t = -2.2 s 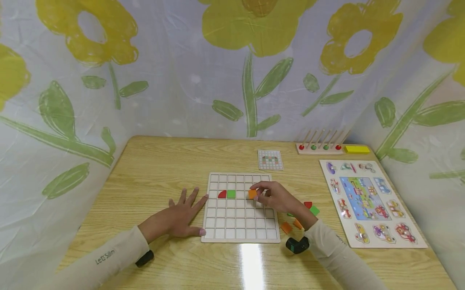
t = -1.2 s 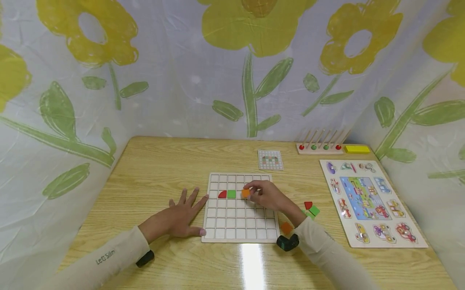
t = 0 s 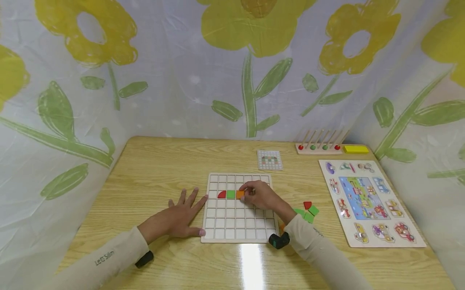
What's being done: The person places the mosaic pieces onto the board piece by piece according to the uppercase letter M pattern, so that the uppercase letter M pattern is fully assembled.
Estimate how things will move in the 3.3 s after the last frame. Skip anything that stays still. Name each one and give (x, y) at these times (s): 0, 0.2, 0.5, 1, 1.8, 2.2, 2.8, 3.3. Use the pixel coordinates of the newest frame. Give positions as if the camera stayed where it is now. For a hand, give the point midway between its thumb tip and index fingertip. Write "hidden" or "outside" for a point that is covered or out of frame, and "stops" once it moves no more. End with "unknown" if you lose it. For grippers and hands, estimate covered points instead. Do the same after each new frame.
right hand: (235, 194) (234, 194) (235, 195) (236, 193) (251, 195) (263, 194) (278, 202) (280, 208)

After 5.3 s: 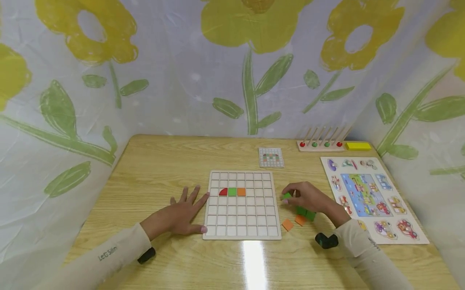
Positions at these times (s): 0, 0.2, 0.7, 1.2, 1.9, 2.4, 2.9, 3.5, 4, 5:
green square mosaic tile: (287, 197) (284, 196) (278, 193) (274, 191) (266, 191) (264, 190) (262, 190) (259, 190) (256, 191) (252, 191)
right hand: (275, 198) (274, 196) (269, 194) (265, 191) (258, 192) (255, 191) (254, 189) (252, 190) (251, 191) (246, 191)

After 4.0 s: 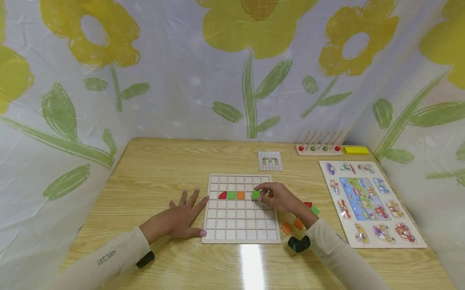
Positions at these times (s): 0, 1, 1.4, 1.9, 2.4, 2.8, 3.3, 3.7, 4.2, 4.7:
right hand: (250, 194) (246, 194) (245, 194) (244, 194) (244, 195) (244, 195) (244, 196) (244, 195) (255, 194) (280, 193)

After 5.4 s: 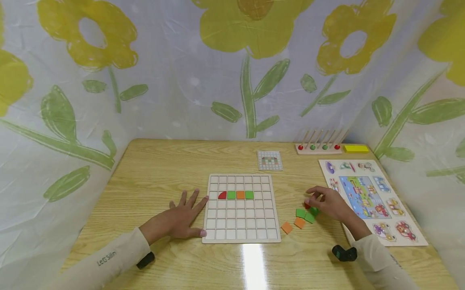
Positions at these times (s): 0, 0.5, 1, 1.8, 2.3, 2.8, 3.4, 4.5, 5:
red quarter-circle mosaic tile: (307, 205) (307, 204) (307, 202) (301, 199) (300, 198) (301, 198) (299, 198) (288, 195) (287, 197)
right hand: (298, 195) (297, 198) (298, 198) (294, 199) (293, 197) (292, 199) (288, 198) (277, 195) (275, 196)

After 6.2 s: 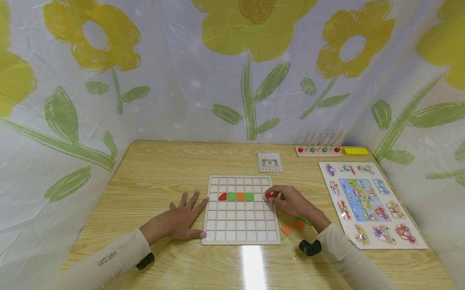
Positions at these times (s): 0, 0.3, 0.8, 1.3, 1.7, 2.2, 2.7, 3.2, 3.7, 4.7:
red quarter-circle mosaic tile: (269, 196) (267, 196) (263, 195) (260, 195) stops
right hand: (261, 197) (259, 196) (256, 195) (253, 195) (251, 194) (252, 197) (251, 197) (252, 197) (252, 197) (255, 193)

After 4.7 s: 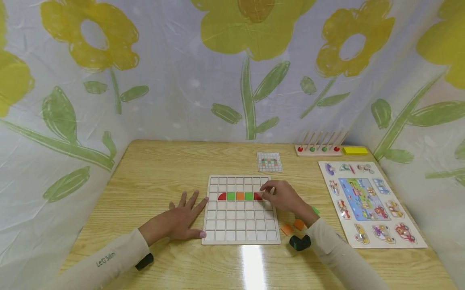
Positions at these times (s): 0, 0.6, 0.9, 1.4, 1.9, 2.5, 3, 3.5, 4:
green square mosaic tile: (315, 211) (315, 211) (315, 211) (315, 211) (313, 212) (315, 211) (313, 204) (305, 201) (292, 199)
right hand: (254, 193) (274, 194) (282, 198) (302, 206) (306, 209) (305, 210) (304, 202) (294, 199) (283, 198)

